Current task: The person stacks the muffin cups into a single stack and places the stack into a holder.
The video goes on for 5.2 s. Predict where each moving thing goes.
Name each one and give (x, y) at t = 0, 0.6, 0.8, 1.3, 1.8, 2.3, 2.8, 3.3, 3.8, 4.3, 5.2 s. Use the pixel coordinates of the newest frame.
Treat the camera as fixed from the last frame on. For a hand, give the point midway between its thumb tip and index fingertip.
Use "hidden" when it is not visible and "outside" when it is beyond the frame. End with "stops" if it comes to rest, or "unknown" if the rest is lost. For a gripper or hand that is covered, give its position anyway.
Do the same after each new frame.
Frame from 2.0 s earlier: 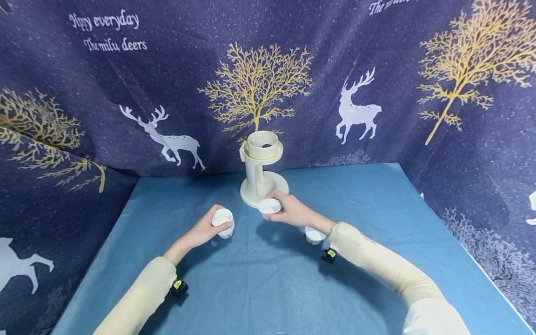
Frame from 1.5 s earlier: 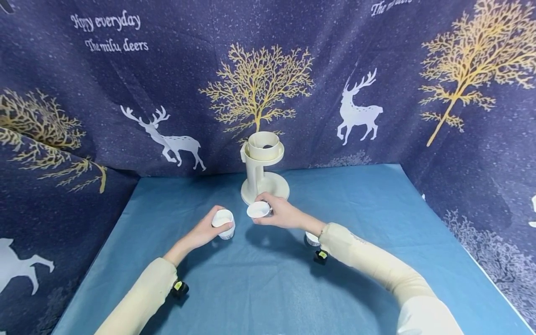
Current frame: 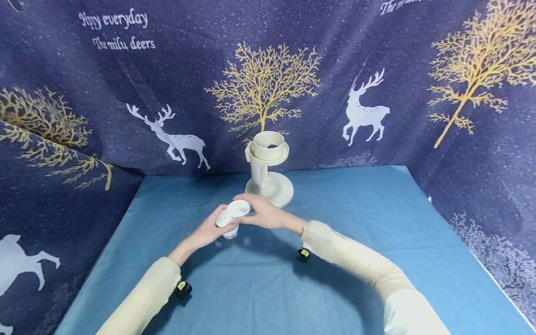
white muffin cup: (239, 210) (230, 214) (227, 215) (224, 217) (226, 219) stops
right hand: (233, 211) (225, 212) (222, 212) (217, 217) (219, 218) (220, 220) (221, 219) (229, 218) (243, 216) (263, 211) (298, 218)

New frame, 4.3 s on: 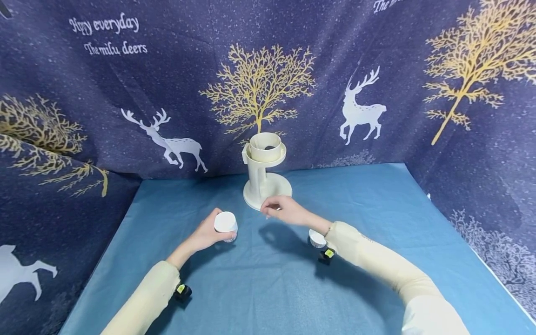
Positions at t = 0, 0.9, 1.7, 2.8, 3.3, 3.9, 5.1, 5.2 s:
stack of white muffin cups: (227, 228) (227, 228) (227, 228) (225, 227) (226, 229) (226, 230) (236, 223) (238, 222)
white muffin cup: (317, 239) (317, 239) (312, 228) (233, 204) (223, 215) (224, 223) (234, 217) (237, 216)
left hand: (229, 226) (229, 226) (229, 226) (229, 226) (229, 224) (228, 226) (234, 216) (236, 215)
right hand: (261, 213) (296, 219) (309, 233) (230, 209) (222, 218) (219, 224) (234, 226) (237, 225)

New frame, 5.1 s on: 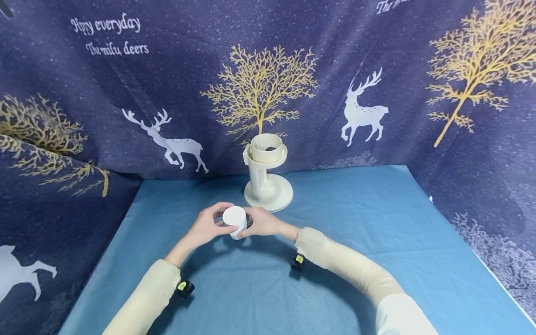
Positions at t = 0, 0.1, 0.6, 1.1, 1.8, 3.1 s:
stack of white muffin cups: (236, 224) (238, 223) (252, 213) (263, 192) (267, 149) (268, 144)
white muffin cup: (234, 219) (237, 218) (252, 207) (263, 187) (267, 142) (268, 140)
left hand: (234, 218) (237, 216) (248, 206) (258, 185) (260, 141) (263, 138)
right hand: (235, 228) (237, 227) (251, 215) (263, 193) (267, 147) (266, 144)

